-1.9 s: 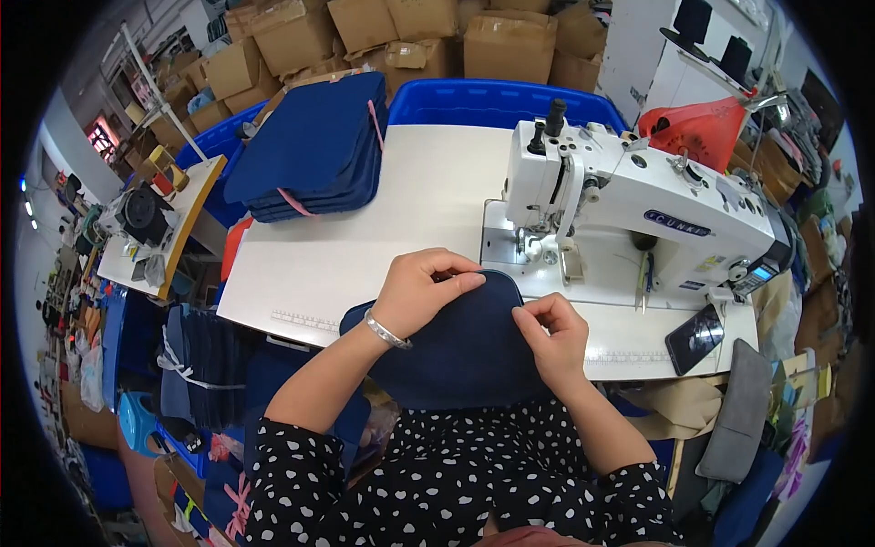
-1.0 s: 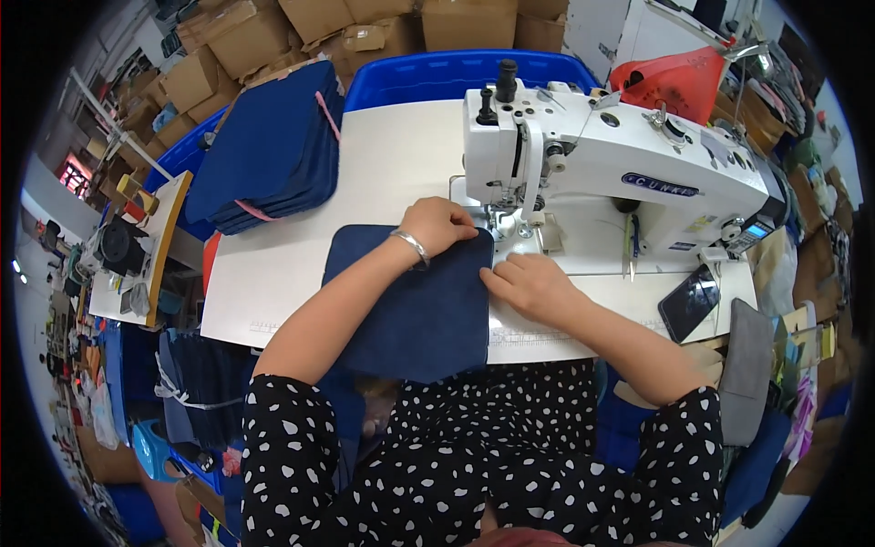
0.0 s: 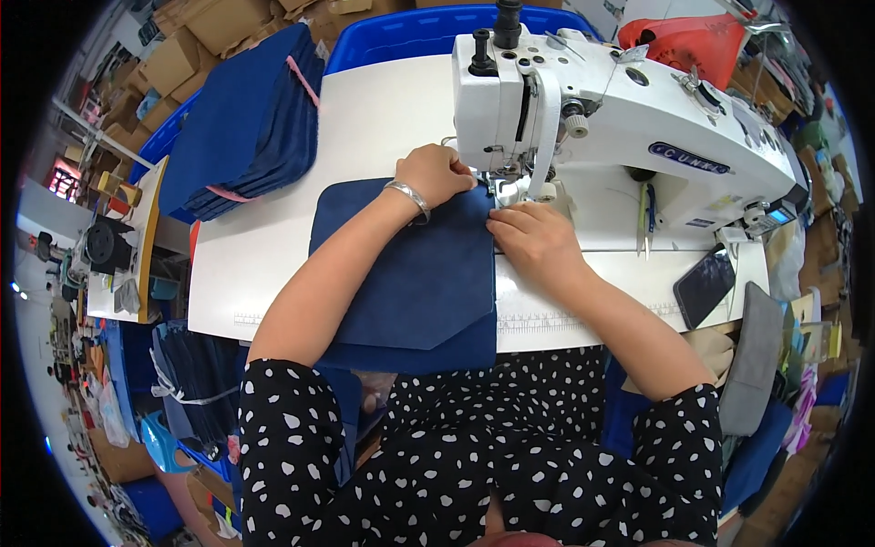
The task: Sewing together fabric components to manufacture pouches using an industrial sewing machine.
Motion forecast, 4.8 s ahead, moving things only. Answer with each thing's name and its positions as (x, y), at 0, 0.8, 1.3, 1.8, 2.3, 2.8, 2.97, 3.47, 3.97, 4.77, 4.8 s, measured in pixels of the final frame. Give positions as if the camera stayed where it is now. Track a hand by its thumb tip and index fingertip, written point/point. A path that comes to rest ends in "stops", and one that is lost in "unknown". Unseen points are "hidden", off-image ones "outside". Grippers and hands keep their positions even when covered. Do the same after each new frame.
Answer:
navy fabric pouch panel: (407, 273) (394, 261) (403, 264) (401, 256) (399, 260) (397, 260) (393, 259) (393, 260) (391, 245) (391, 254) (390, 254)
left hand: (469, 183)/(459, 179) (550, 406)/(556, 392) unknown
right hand: (503, 238)/(495, 223) (496, 247)/(490, 223) (498, 244)/(493, 220) (491, 237)/(486, 217) (477, 237)/(476, 219) (480, 236)/(479, 217) (481, 240)/(478, 220) (487, 240)/(482, 220) (500, 234)/(492, 215) stops

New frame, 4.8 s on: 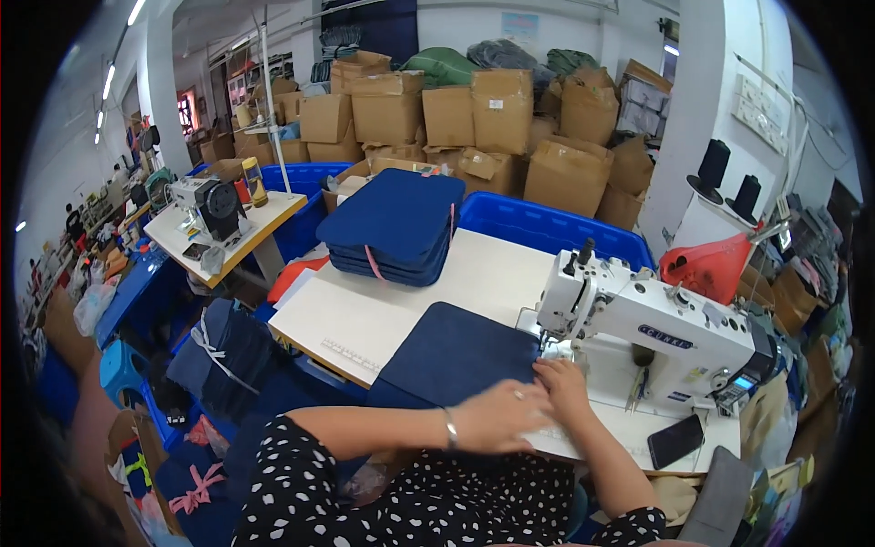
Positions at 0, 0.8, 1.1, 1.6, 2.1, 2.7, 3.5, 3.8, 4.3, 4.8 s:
navy fabric pouch panel: (454, 366) (456, 382) (458, 383) (457, 387) (459, 387) (466, 374) (467, 369) (467, 362) (476, 350) (484, 336)
left hand: (531, 449)/(549, 424) (487, 431)/(503, 419) (484, 429)/(503, 425) (480, 426)/(505, 422) (480, 432)/(505, 428) (485, 413)/(514, 406) (492, 409)/(516, 400) (495, 401)/(517, 393) (503, 386)/(523, 371) (508, 370)/(531, 353)
right hand: (537, 381)/(535, 366) (513, 449)/(512, 430) (509, 451)/(510, 434) (512, 453)/(510, 438) (515, 456)/(513, 441) (521, 439)/(520, 418) (523, 430)/(524, 410) (525, 419)/(527, 401) (534, 396)/(534, 384) (534, 396)/(536, 381)

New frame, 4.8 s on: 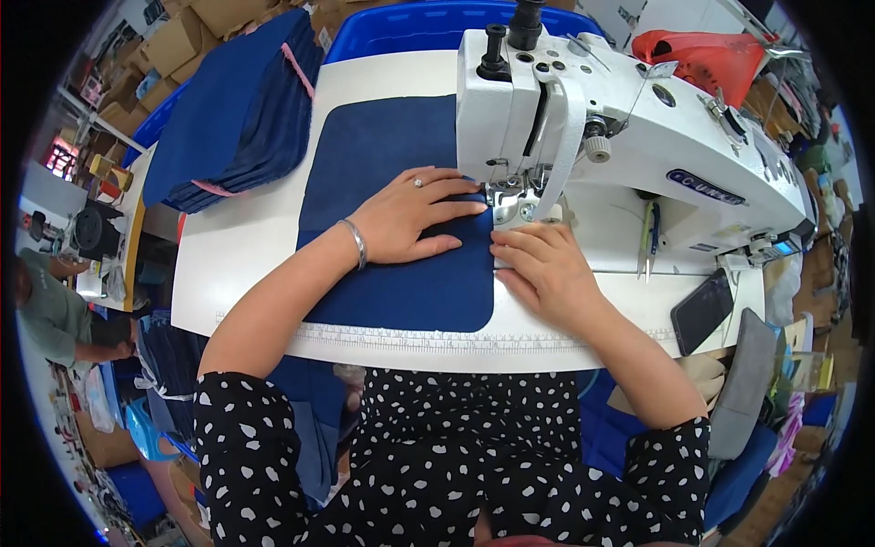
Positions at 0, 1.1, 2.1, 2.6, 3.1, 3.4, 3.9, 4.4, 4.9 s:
navy fabric pouch panel: (399, 205) (389, 262) (422, 316) (432, 302) (439, 299) (441, 297) (441, 293) (437, 297) (437, 303)
left hand: (453, 241)/(480, 206) (454, 303)/(479, 258) (476, 310)/(488, 249) (483, 290)/(484, 230) unknown
right hand: (503, 275)/(499, 252) (509, 285)/(500, 260) (511, 294)/(507, 251) (507, 286)/(513, 228) (508, 269)/(517, 219) (509, 265)/(518, 216) (514, 262)/(519, 216) (523, 340)/(515, 312) (520, 383)/(494, 366)

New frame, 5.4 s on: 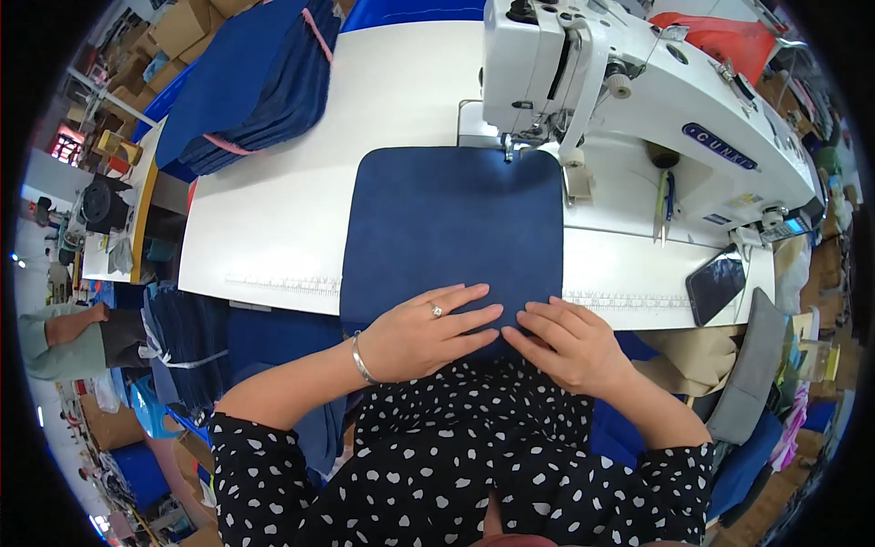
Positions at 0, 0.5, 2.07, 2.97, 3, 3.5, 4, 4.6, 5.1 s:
navy fabric pouch panel: (454, 260) (457, 253) (458, 210) (458, 169) (458, 167) (460, 149) stops
left hand: (456, 347)/(492, 336) (464, 337)/(495, 320) (472, 262)/(503, 237) (470, 206)/(502, 184) (471, 204)/(503, 183) (473, 176)/(500, 161) (488, 194)/(500, 159) (485, 207)/(498, 165) (485, 205)/(496, 155)
right hand: (537, 353)/(511, 331) (542, 339)/(513, 318) (543, 257)/(520, 233) (531, 213)/(519, 185) (531, 212)/(518, 184) (532, 191)/(520, 161) (582, 144)/(565, 149) (577, 138)/(564, 151) (565, 159)/(565, 155)

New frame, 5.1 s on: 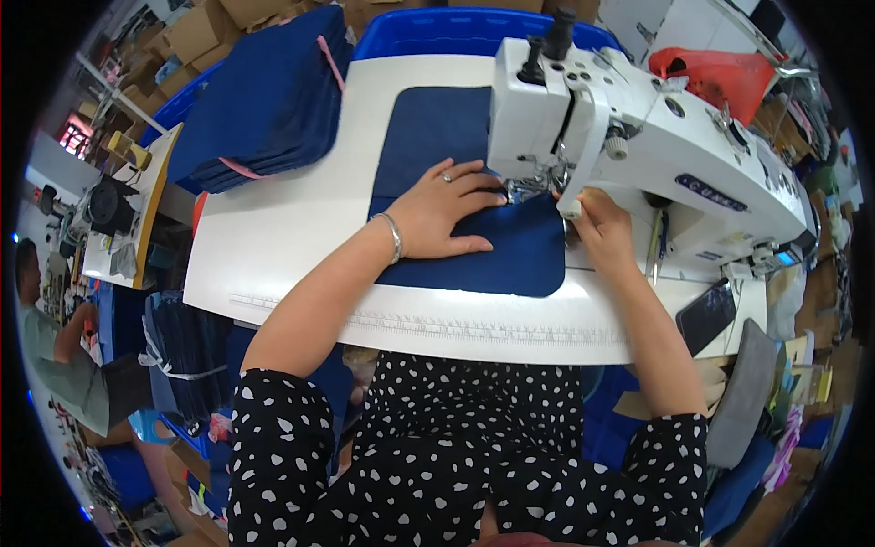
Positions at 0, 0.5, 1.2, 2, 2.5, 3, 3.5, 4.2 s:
navy fabric pouch panel: (465, 191) (474, 186) (468, 183) (456, 192) (402, 292) (410, 282) (424, 261) (422, 252)
left hand: (486, 247)/(499, 198) (499, 247)/(510, 203) (504, 240)/(514, 200) (501, 228)/(507, 200) (412, 281)/(375, 256) (407, 260)/(396, 217) (426, 240)/(422, 194) (484, 267)/(497, 217)
right hand: (565, 204)/(565, 199) (579, 206)/(572, 200) (580, 196)/(572, 192) (575, 203)/(570, 197) (508, 290)/(502, 262) (489, 295)/(489, 262) (504, 272)/(510, 234) (511, 257)/(515, 225)

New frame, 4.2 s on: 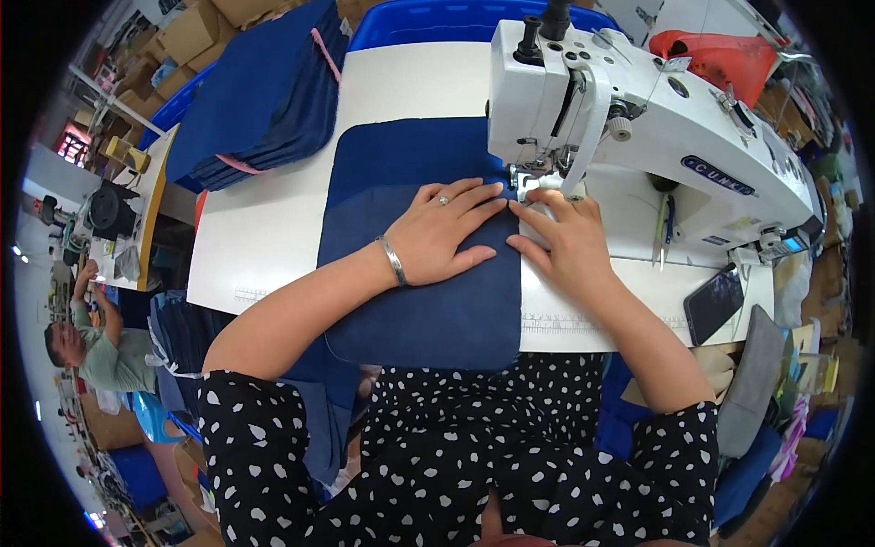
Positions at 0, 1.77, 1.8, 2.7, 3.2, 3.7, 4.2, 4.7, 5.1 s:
navy fabric pouch panel: (424, 239) (420, 234) (420, 233) (423, 171) (424, 160) (426, 146) (422, 133) (420, 122) (403, 169)
left hand: (487, 253)/(499, 201) (321, 321)/(321, 305) (321, 319)/(321, 304) (328, 239)/(334, 223) (329, 223)/(334, 211) (330, 198)/(338, 186) (337, 184)/(342, 172) (336, 167)/(340, 149) (340, 234)/(345, 217)
right hand: (514, 242)/(517, 210) (520, 364)/(509, 347) (520, 363)/(510, 345) (527, 283)/(510, 271) (527, 267)/(513, 253) (526, 243)/(513, 227) (526, 239)/(518, 207) (534, 242)/(525, 210) (554, 228)/(543, 200)

